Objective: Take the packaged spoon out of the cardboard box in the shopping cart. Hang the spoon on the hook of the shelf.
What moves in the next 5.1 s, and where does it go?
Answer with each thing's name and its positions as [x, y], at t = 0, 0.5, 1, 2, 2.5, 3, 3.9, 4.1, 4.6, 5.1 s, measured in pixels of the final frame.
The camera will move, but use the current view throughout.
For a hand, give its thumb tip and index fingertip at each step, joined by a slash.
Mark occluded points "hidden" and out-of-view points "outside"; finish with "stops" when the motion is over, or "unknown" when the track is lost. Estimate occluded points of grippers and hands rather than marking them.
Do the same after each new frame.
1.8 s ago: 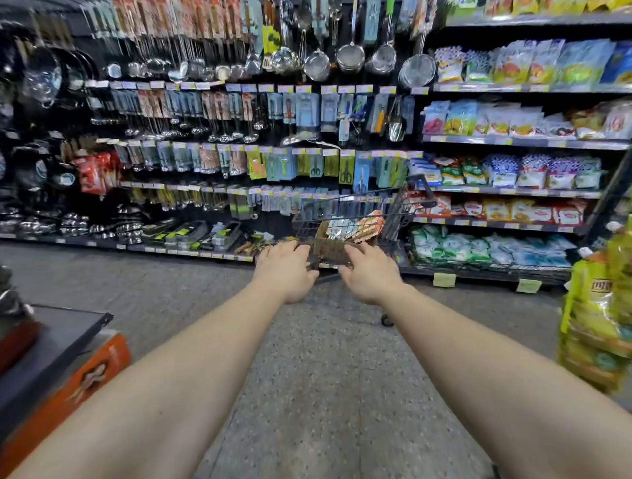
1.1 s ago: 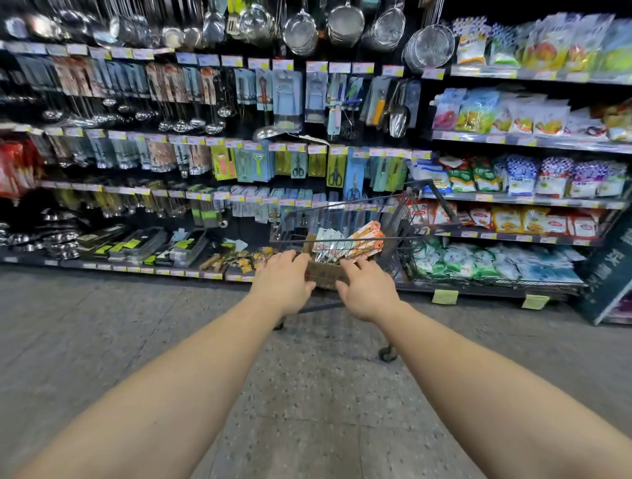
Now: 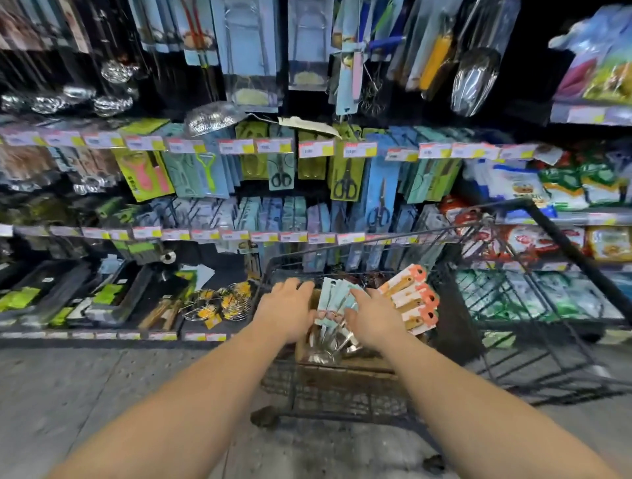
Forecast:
steel spoon on light-blue card: hidden [338, 324] [338, 324] [338, 324] [339, 310] [327, 315] [315, 310] [312, 306] [303, 277] [231, 252]
steel spoon on light-blue card: hidden hidden hidden [350, 297] [350, 297] [350, 297] [335, 309] [337, 309] [343, 264] [262, 233]
left hand: [320, 308]/[310, 281] [339, 277]/[334, 262] [347, 281]/[344, 270] [344, 300]/[342, 291] [343, 304]/[343, 297] [334, 301]/[332, 296] [321, 296]/[321, 290] [319, 294]/[318, 289] [306, 271]/[302, 269] [231, 237]/[229, 237]
right hand: [346, 307]/[352, 286] [367, 281]/[374, 269] [379, 288]/[383, 279] [374, 298]/[378, 294] [363, 265]/[363, 263] [362, 278]/[372, 280] [335, 311]/[336, 313] [338, 311]/[340, 314] [344, 266]/[347, 272] [265, 223]/[259, 229]

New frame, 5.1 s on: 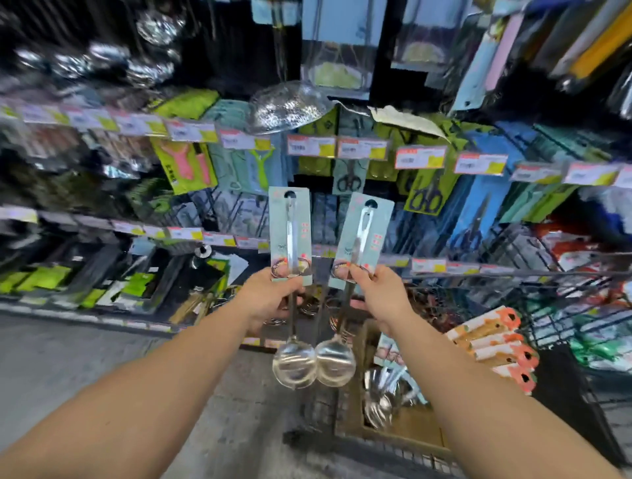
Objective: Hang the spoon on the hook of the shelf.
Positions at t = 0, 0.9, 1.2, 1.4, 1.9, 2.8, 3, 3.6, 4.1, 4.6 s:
steel spoon on light-blue card: [292, 286] outside outside outside outside outside outside outside outside outside
steel spoon on light-blue card: [351, 286] outside outside outside outside outside outside outside hidden hidden
left hand: [303, 281]/[298, 277] outside outside outside outside outside outside outside outside outside
right hand: [350, 267]/[341, 273] outside outside/[10, 21] outside outside outside outside outside outside outside

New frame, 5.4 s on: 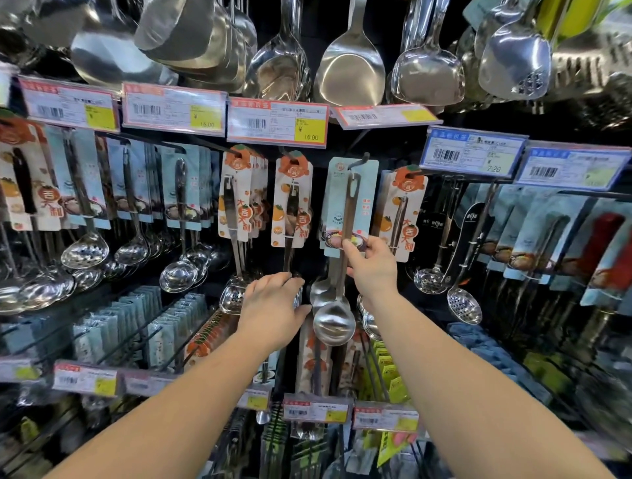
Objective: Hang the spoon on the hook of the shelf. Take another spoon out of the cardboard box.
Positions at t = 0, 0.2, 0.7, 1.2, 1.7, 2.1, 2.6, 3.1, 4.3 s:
left hand: [310, 299]/[302, 272] [315, 309]/[309, 284] [516, 446]/[491, 396] outside outside outside outside outside outside
right hand: [342, 239]/[347, 238] [352, 266]/[364, 258] [569, 442]/[568, 411] outside outside outside outside outside outside

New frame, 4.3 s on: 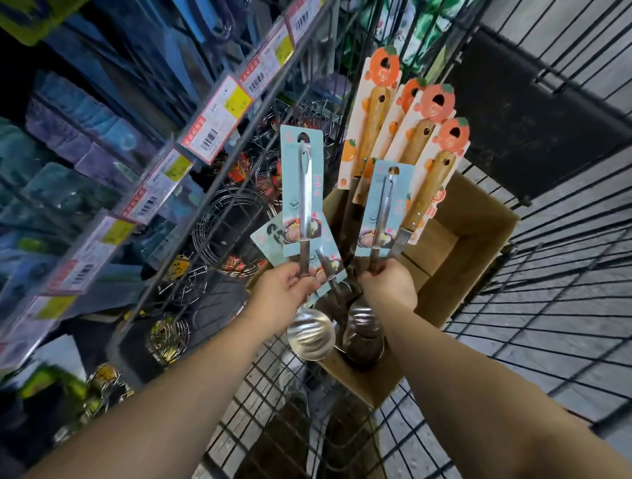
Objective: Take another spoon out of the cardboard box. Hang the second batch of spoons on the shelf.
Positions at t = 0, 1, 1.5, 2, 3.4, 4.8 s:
steel spoon on light-blue card: [305, 242] outside hidden hidden hidden hidden
steel spoon on light-blue card: [375, 252] [329, 415] hidden hidden hidden hidden
left hand: [316, 280]/[319, 276] outside unknown
right hand: [366, 270]/[371, 272] outside unknown

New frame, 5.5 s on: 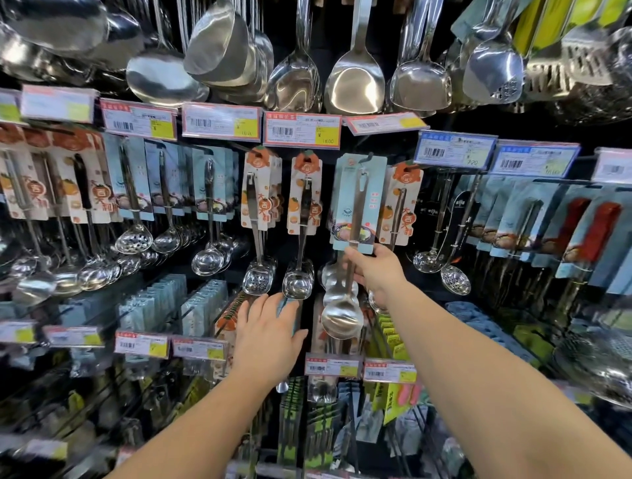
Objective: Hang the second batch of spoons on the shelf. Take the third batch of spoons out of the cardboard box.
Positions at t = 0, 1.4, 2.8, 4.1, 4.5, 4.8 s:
left hand: [305, 324]/[295, 298] outside outside outside outside outside
right hand: [345, 252]/[351, 249] outside outside outside outside outside

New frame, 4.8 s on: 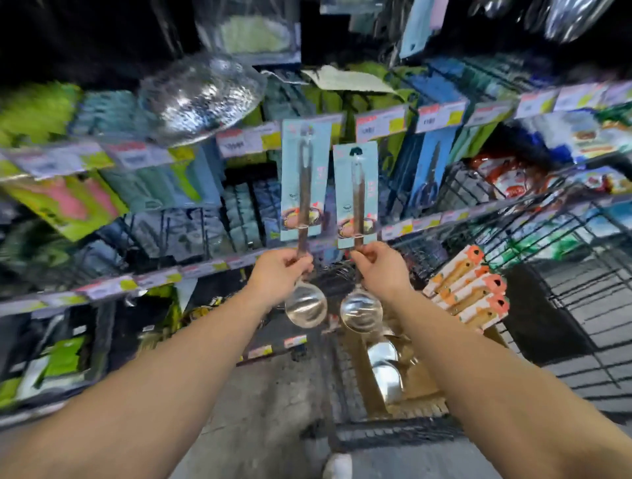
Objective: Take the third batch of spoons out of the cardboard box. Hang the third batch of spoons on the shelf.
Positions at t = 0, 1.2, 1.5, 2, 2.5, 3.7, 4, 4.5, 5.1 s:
steel spoon on light-blue card: [304, 222] outside outside outside outside outside outside outside outside
steel spoon on light-blue card: [358, 237] outside outside outside outside hidden hidden hidden hidden
left hand: [309, 258]/[312, 267] outside outside outside outside outside outside outside outside
right hand: [354, 251]/[357, 253] outside outside outside outside outside outside outside outside

